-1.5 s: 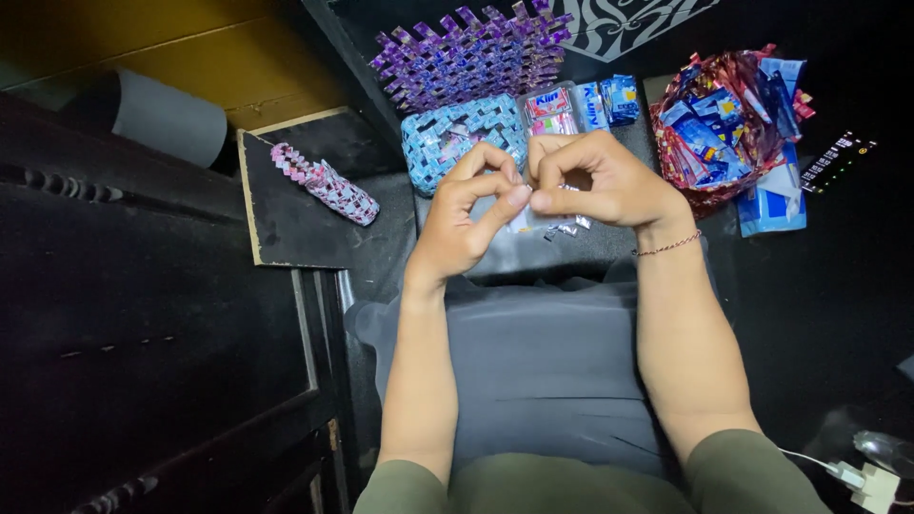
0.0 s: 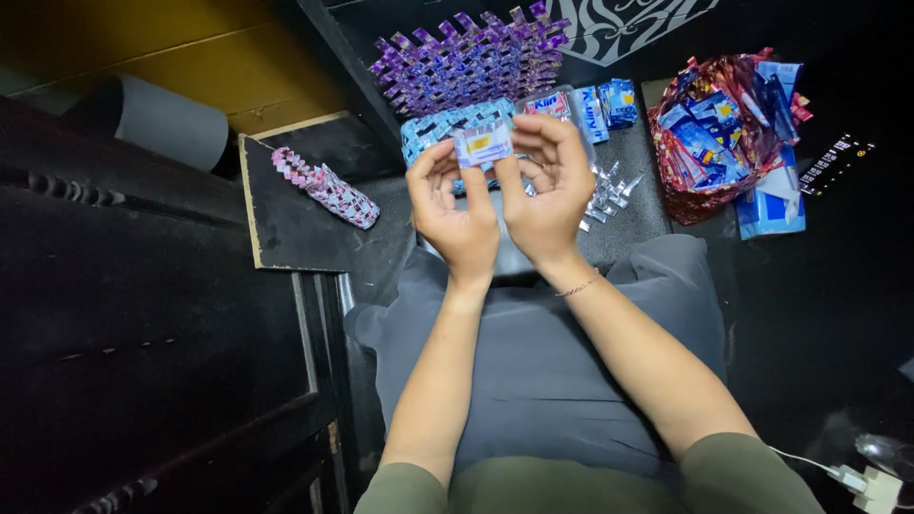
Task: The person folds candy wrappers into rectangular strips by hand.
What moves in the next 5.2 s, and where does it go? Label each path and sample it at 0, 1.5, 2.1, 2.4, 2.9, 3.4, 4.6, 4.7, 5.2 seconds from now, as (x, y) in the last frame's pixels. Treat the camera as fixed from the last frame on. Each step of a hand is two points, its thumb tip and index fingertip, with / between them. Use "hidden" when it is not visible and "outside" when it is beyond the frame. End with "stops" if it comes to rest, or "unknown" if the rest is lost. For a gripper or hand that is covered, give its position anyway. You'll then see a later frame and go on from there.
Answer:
lavender wrapper with yellow print: (483, 143) (485, 125) (464, 120) (465, 125) (467, 123) (469, 125) stops
left hand: (468, 157)/(445, 146) (486, 136)/(482, 133) (459, 134)/(458, 109) (462, 135)/(457, 115) (471, 137)/(465, 120) stops
right hand: (502, 141)/(520, 117) (651, 167)/(661, 175) (547, 137)/(565, 125) (565, 131)/(565, 125) (552, 141)/(557, 133) (560, 131)/(553, 126) (555, 139)/(548, 135) (554, 140)/(551, 135) (535, 132)/(554, 126)

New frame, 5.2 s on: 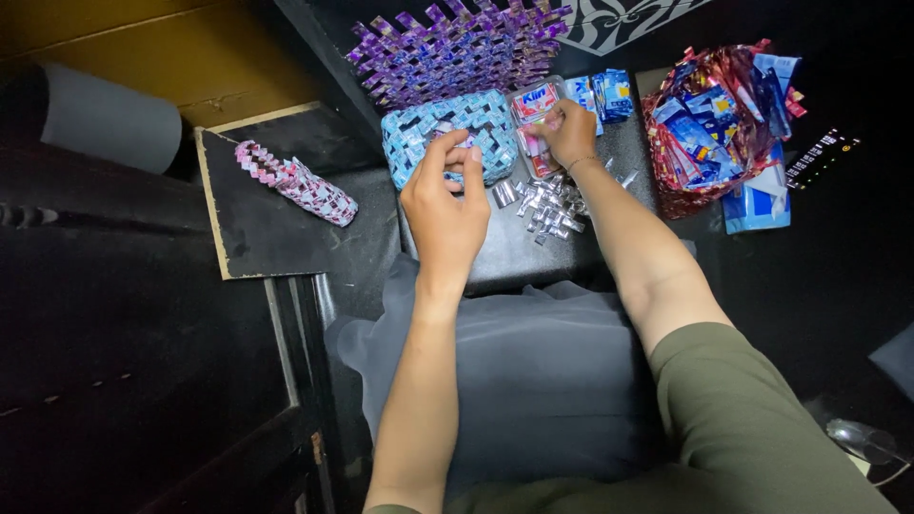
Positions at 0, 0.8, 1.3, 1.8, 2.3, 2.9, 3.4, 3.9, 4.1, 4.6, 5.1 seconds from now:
pink, green and lavender wrapper: (536, 137) (533, 135) (537, 136) (543, 104) (492, 141) (509, 158) (516, 157) (492, 157) (500, 163) stops
left hand: (470, 151)/(466, 137) (472, 155)/(469, 138) (474, 153)/(471, 137) (508, 163)/(501, 143) (513, 166)/(481, 132) (505, 165)/(497, 145) (501, 159)/(498, 165) (478, 151)/(477, 182) (494, 158)/(469, 203) (520, 175)/(506, 143) (504, 165)/(476, 140)
right hand: (527, 127)/(547, 122) (556, 118)/(547, 117) (536, 137)/(538, 129) (542, 93)/(561, 62) (514, 156)/(490, 120) (527, 156)/(531, 121) (539, 119)/(518, 148) (532, 167)/(525, 104) (516, 164)/(513, 120) (507, 138)/(526, 164) (505, 139)/(520, 164)

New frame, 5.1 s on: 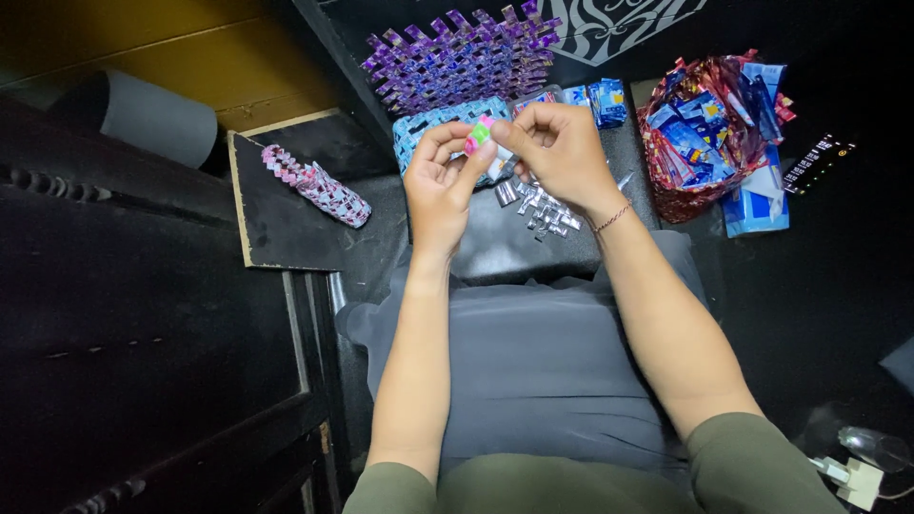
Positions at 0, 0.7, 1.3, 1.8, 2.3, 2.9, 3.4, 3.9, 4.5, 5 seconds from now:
pink, green and lavender wrapper: (488, 144) (491, 136) (488, 137) (490, 142) (503, 149) (489, 134) (487, 129) (486, 131) (500, 132) (517, 135)
left hand: (493, 143)/(469, 124) (478, 135)/(461, 122) (471, 132)/(455, 125) (465, 131)/(467, 132) (481, 141)/(489, 134) (480, 154)/(474, 110) (465, 143)/(457, 121) (463, 141)/(454, 122) (493, 142)/(487, 121) (502, 148)/(507, 131)
right hand: (495, 123)/(509, 147) (499, 150)/(486, 137) (502, 155)/(490, 136) (499, 166)/(482, 111) (508, 151)/(495, 117) (487, 137)/(509, 103) (505, 136)/(511, 105) (505, 136)/(511, 108) (510, 120)/(498, 106) (542, 140)/(534, 112)

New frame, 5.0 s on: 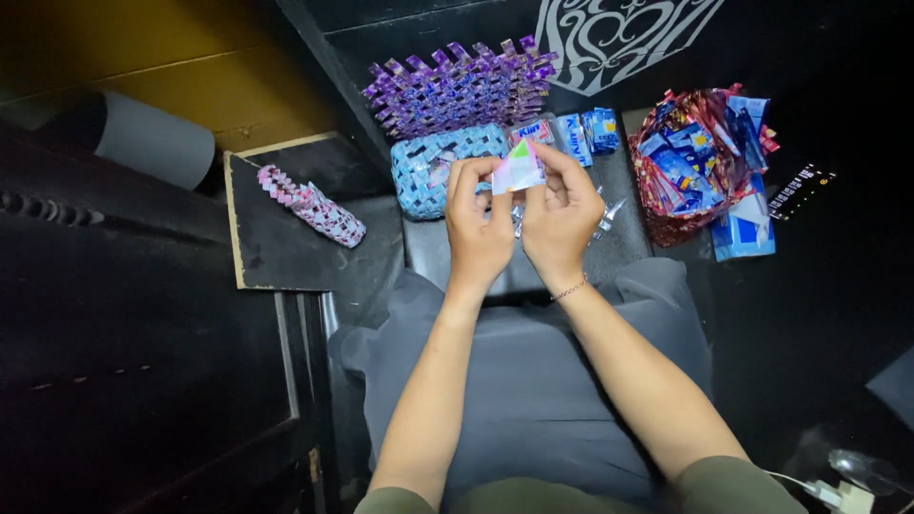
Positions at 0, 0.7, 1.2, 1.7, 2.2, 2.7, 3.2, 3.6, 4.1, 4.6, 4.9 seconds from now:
pink, green and lavender wrapper: (517, 167) (518, 183) (527, 181) (521, 187) (524, 188) (518, 193) (522, 218) (517, 226) (525, 231) (527, 197) (532, 175)
left hand: (503, 179)/(508, 163) (526, 208)/(511, 187) (511, 183)/(511, 197) (518, 189)/(501, 206) (505, 181)/(505, 205) (499, 178)/(495, 207) (497, 194)/(493, 221) (501, 204)/(497, 233) (515, 201)/(518, 234) (521, 203)/(516, 171) (517, 186)/(529, 171)
right hand: (541, 172)/(534, 145) (532, 178)/(530, 151) (531, 175)/(527, 147) (525, 181)/(517, 165) (534, 178)/(518, 166) (523, 193)/(508, 186) (529, 232)/(529, 223) (529, 222)/(541, 237) (535, 213)/(551, 236) (536, 205)/(540, 202) (539, 171)/(539, 190)

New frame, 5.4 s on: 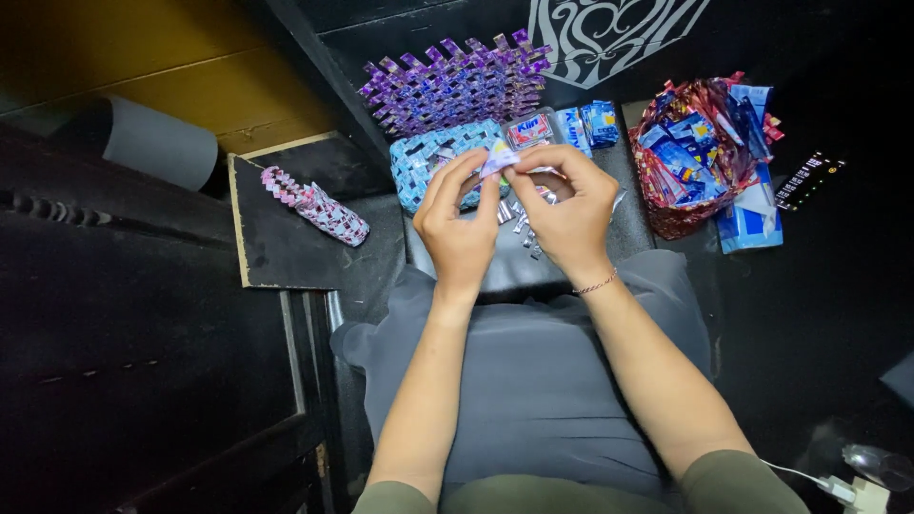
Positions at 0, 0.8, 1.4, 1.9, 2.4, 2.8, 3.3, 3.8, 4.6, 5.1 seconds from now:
pink, green and lavender wrapper: (498, 158) (495, 168) (495, 179) (499, 178) (496, 176) (499, 176) (512, 176) (514, 170) (515, 177) (525, 186)
left hand: (492, 171)/(482, 153) (468, 181)/(468, 172) (465, 182)/(477, 185) (461, 183)/(471, 185) (475, 191)/(461, 188) (474, 191)/(460, 190) (480, 184)/(472, 183) (484, 179)/(481, 180) (488, 181)/(483, 166) (515, 211)/(509, 200)
right hand: (509, 167)/(516, 164) (511, 173)/(517, 159) (516, 180)/(500, 152) (518, 179)/(521, 162) (512, 167)/(520, 147) (521, 168)/(534, 156) (535, 171)/(548, 157) (536, 162)/(540, 163) (532, 168)/(536, 157) (541, 174)/(540, 169)

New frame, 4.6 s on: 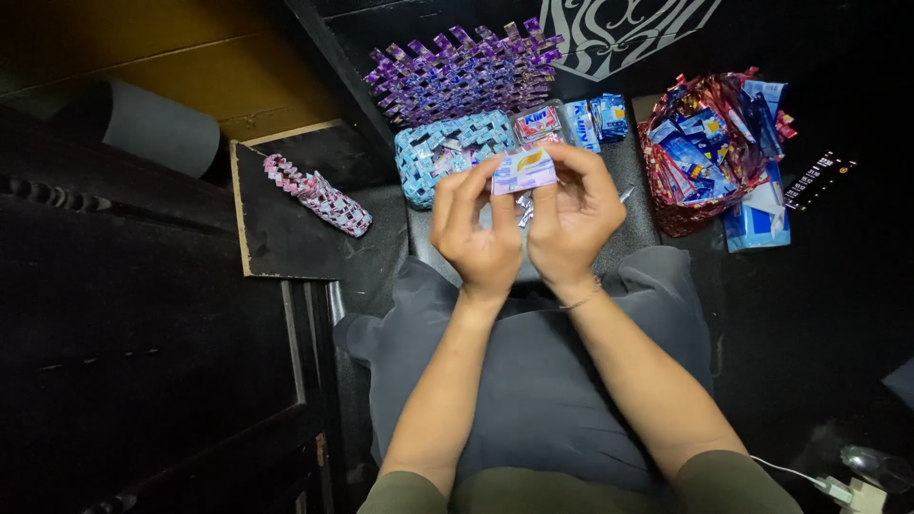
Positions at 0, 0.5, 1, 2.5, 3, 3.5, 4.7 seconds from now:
pink, green and lavender wrapper: (523, 170) (533, 179) (521, 168) (523, 201) (529, 195) (518, 175) (527, 192)
left hand: (495, 174)/(491, 158) (523, 205)/(516, 193) (521, 190)/(517, 182) (496, 200)/(497, 219) (511, 188)/(516, 208) (515, 193)/(504, 179) (524, 186)/(513, 194)
right hand: (541, 161)/(545, 149) (550, 166)/(549, 162) (530, 162)/(526, 156) (537, 223)/(545, 213) (543, 174)/(561, 208) (520, 197)/(523, 181) (536, 173)/(544, 192)

